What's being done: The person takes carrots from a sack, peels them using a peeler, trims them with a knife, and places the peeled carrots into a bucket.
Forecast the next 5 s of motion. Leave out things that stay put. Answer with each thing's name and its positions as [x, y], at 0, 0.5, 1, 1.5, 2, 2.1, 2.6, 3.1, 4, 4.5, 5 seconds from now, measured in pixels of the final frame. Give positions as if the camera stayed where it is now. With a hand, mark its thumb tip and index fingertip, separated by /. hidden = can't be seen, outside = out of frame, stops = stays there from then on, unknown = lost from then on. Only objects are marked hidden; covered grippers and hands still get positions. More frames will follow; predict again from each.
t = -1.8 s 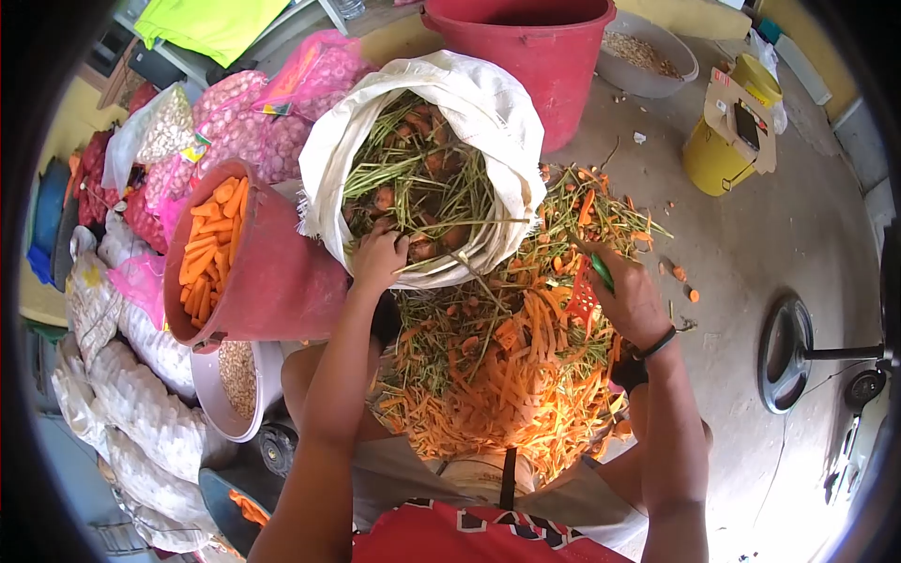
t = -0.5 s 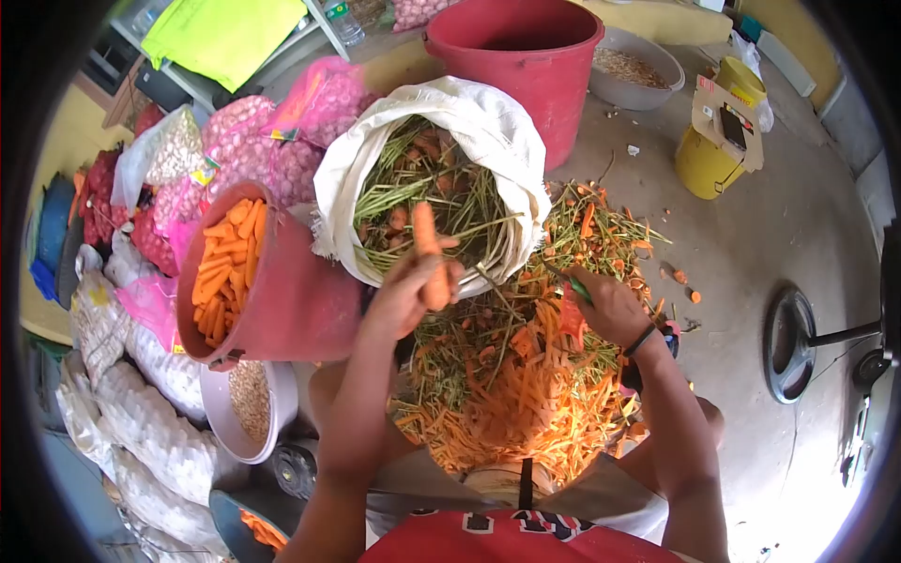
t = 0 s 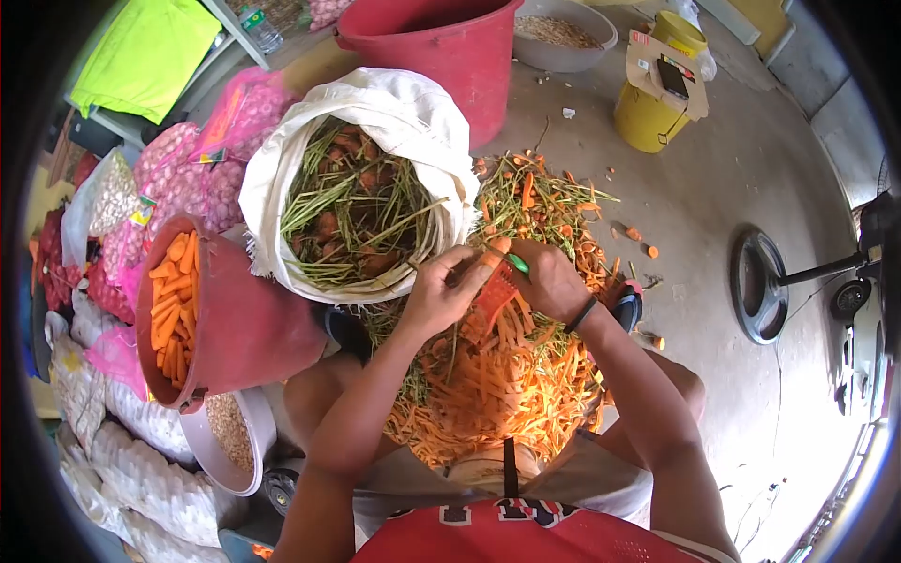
green-handled knife: [515, 262] [529, 243] [503, 275] [558, 214] [556, 223] [496, 290] [554, 219] [550, 228] [509, 261] [568, 206] [489, 293]
orange plastic peeler: [493, 297] [499, 275] [470, 295] [513, 239] [504, 246] [464, 296] [508, 240] [498, 250] [475, 288] [517, 226] [463, 304]
long slender carrot: [481, 265] [464, 273] [463, 277] [460, 296] [450, 288] [450, 284] [455, 300] [446, 292] [449, 301] [447, 296] [450, 292]
left hand: [484, 270]/[484, 263] [461, 244]/[470, 229] [464, 247]/[475, 232] [461, 260]/[473, 245] [450, 253]/[465, 240] [452, 246]/[464, 235] [461, 266]/[478, 253] [447, 251]/[473, 244] [449, 257]/[465, 249] [443, 259]/[464, 253] [447, 249]/[462, 249]
right hand: [510, 274]/[507, 254] [495, 273]/[507, 230] [474, 291]/[490, 239] [517, 227]/[547, 192] [510, 236]/[539, 202] [471, 288]/[489, 246] [510, 230]/[543, 192] [502, 244]/[535, 204] [476, 277]/[502, 237] [516, 222]/[550, 189] [463, 304]/[480, 259]

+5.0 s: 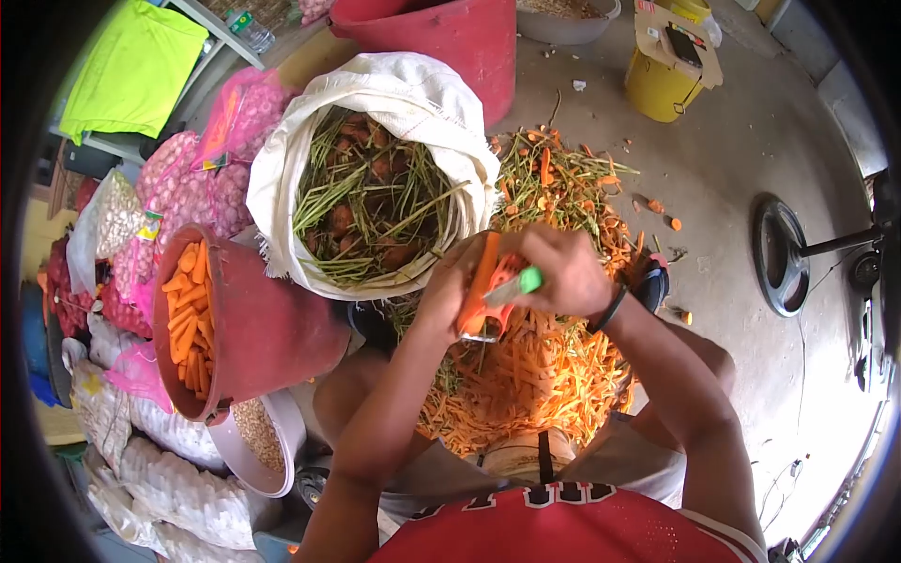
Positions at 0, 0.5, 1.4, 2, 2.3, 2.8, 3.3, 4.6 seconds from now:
green-handled knife: [524, 281] [542, 226] [523, 247] [520, 239] [530, 228] [546, 212] [563, 235] [548, 257]
orange plastic peeler: [497, 296] [521, 260] [440, 253] [374, 249] [324, 267] [510, 264] [544, 276] [540, 286]
long slender carrot: [480, 281] [472, 264] [486, 235] [324, 204] hidden hidden hidden hidden
left hand: [473, 236]/[489, 235] [454, 214]/[482, 220] [443, 205]/[466, 193] [290, 221]/[309, 219] [241, 279]/[262, 253] [423, 247]/[421, 231] [352, 219]/[339, 238] [515, 266]/[510, 254]
right hand: [496, 295]/[512, 246] [525, 238]/[546, 218] [486, 281]/[516, 236] [488, 249]/[510, 217] [533, 235]/[512, 189] [525, 230]/[519, 212] [559, 247]/[554, 223] [556, 267]/[553, 252]

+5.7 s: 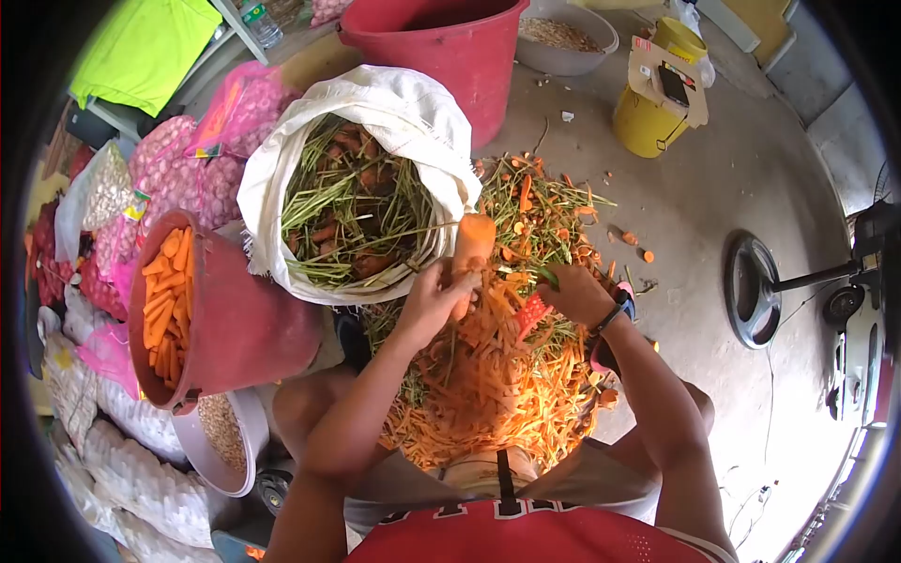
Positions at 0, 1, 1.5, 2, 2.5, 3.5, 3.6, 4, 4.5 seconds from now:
green-handled knife: [548, 277] [541, 311] [533, 286] [527, 266] [528, 266] [577, 208] [546, 234] [508, 261] [543, 227]
orange plastic peeler: [531, 314] hidden hidden [472, 300] [489, 274] [535, 222] [506, 253] [472, 286] [503, 255]
knobby tapered carrot: [469, 262] [504, 254] [506, 255] [456, 254] [444, 248] [466, 291] [459, 286] [455, 284] [465, 301]
left hand: [474, 279]/[470, 269] [499, 279]/[482, 256] [499, 281]/[481, 256] [446, 230]/[455, 220] [426, 220]/[440, 210] [462, 253]/[479, 255] [455, 249]/[474, 254] [457, 246]/[475, 251] [462, 254]/[481, 263]
right hand: [544, 288]/[546, 283] [522, 266]/[516, 286] [511, 263]/[515, 296] [511, 288]/[516, 264] [505, 278]/[504, 263] [529, 234]/[548, 203] [507, 261]/[521, 224] [485, 286]/[490, 247] [513, 254]/[529, 216]

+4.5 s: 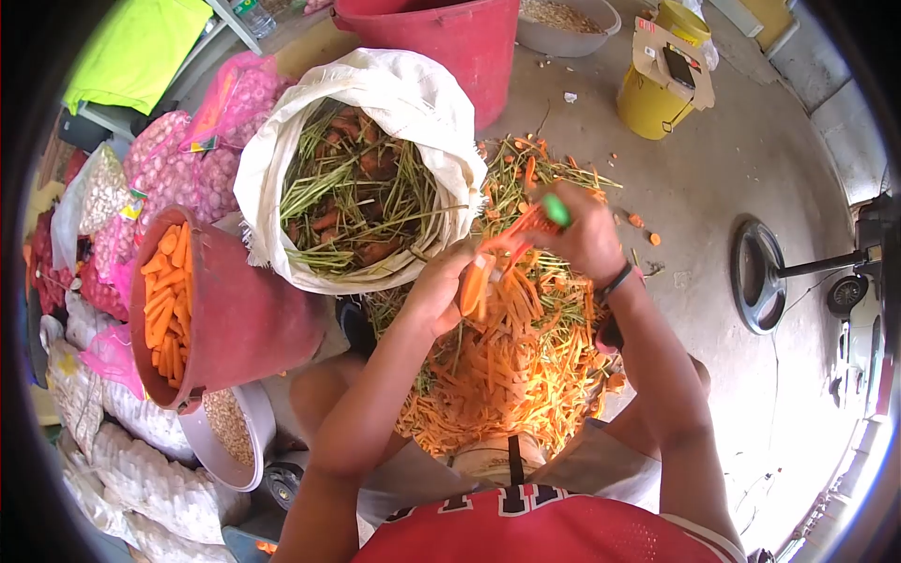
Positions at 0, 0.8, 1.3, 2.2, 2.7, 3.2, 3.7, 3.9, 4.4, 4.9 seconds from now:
green-handled knife: [553, 210] [583, 200] [517, 259] [560, 213] [594, 193] [571, 227] [551, 285] [564, 317] [546, 292] [552, 396]
orange plastic peeler: [512, 239] [543, 220] [484, 288] [518, 238] [552, 219] [530, 252] [419, 216] [365, 200] [236, 171] hidden
knobby tapered carrot: [473, 287] [475, 281] [467, 277] [469, 278] [482, 289] [481, 237] [496, 241] [491, 247] hidden hidden
left hand: [469, 239]/[489, 247] [479, 232]/[499, 245] [470, 224]/[494, 240] [466, 224]/[490, 238] [496, 247]/[499, 245] [476, 233]/[489, 223] [502, 244]/[503, 229] [507, 250]/[507, 233] [160, 233]/[176, 221] [487, 409]/[508, 407]
right hand: [523, 238]/[539, 199] [545, 220]/[565, 187] [500, 274]/[513, 231] [525, 239]/[541, 200] [564, 199]/[580, 190] [549, 229]/[551, 238] [526, 237]/[518, 258] [518, 245]/[516, 270] [531, 300]/[543, 293] [536, 407]/[534, 384]

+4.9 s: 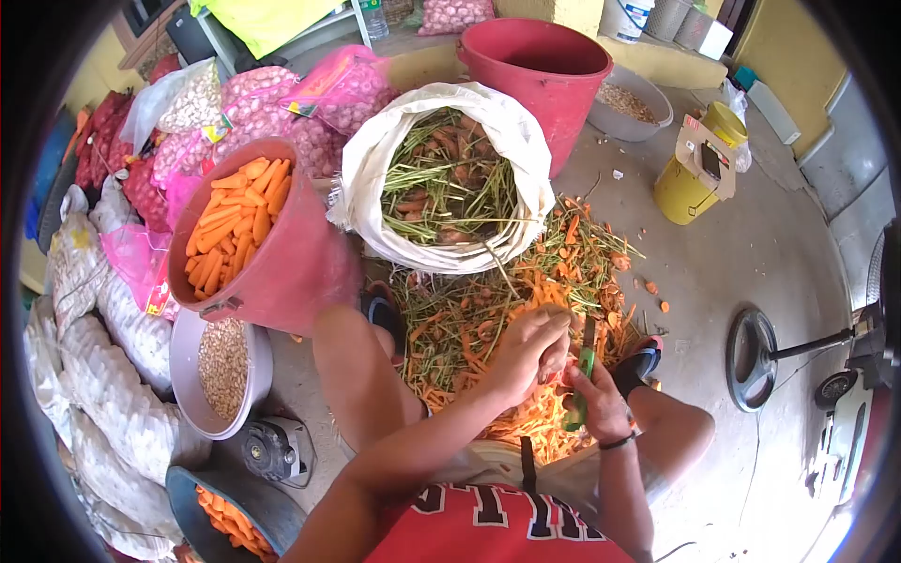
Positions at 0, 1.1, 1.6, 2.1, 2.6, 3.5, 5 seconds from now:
green-handled knife: [586, 363] [540, 337] [610, 451] [595, 514] [643, 318] [605, 300] [561, 339]
orange plastic peeler: hidden [497, 345] [436, 384] [405, 266] [396, 224] [554, 307] [520, 353]
left hand: [562, 320]/[574, 327] [470, 368]/[445, 324] [469, 401]/[465, 376] [410, 240]/[461, 262] [397, 203]/[423, 215] [518, 287]/[514, 254] [504, 192]/[499, 177]
right hand: [573, 368]/[571, 354] [525, 339]/[533, 323] [613, 452]/[605, 427] [616, 501]/[625, 460] [655, 319]/[637, 281] [576, 297]/[578, 289] [548, 339]/[546, 329]

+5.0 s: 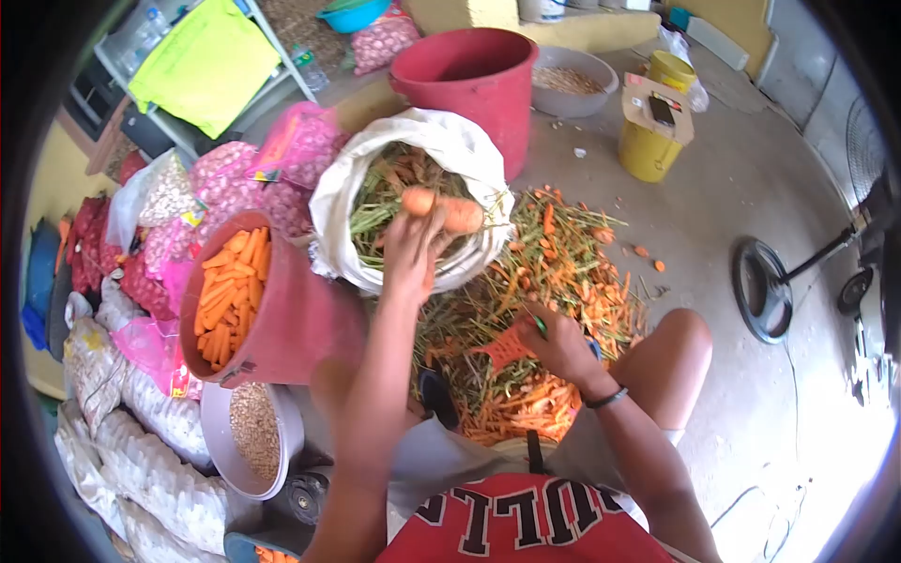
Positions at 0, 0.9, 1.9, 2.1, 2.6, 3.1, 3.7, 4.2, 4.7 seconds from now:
green-handled knife: [539, 325] [537, 338] [518, 340] [532, 337] [533, 331] [575, 280] [561, 292] [558, 294] [538, 318]
orange plastic peeler: [504, 348] [531, 368] [506, 366] [527, 361] [502, 351] [543, 296] [527, 306] [524, 311] [505, 335]
short thick carrot: [443, 211] [481, 311] [492, 342] [485, 345] [487, 348] [489, 364] [479, 355] [477, 355] [469, 350]
left hand: [439, 208]/[436, 195] [470, 312]/[476, 303] [505, 344]/[500, 335] [487, 327]/[489, 321] [480, 330]/[491, 319] [487, 340]/[500, 331] [472, 332]/[487, 322] [469, 329]/[489, 326] [461, 323]/[480, 322]
right hand: [526, 328]/[523, 319] [540, 350]/[545, 351] [516, 348]/[517, 333] [528, 345]/[531, 322] [503, 349]/[517, 310] [535, 298]/[558, 264] [519, 310]/[543, 270] [516, 313]/[539, 273] [500, 339]/[518, 294]

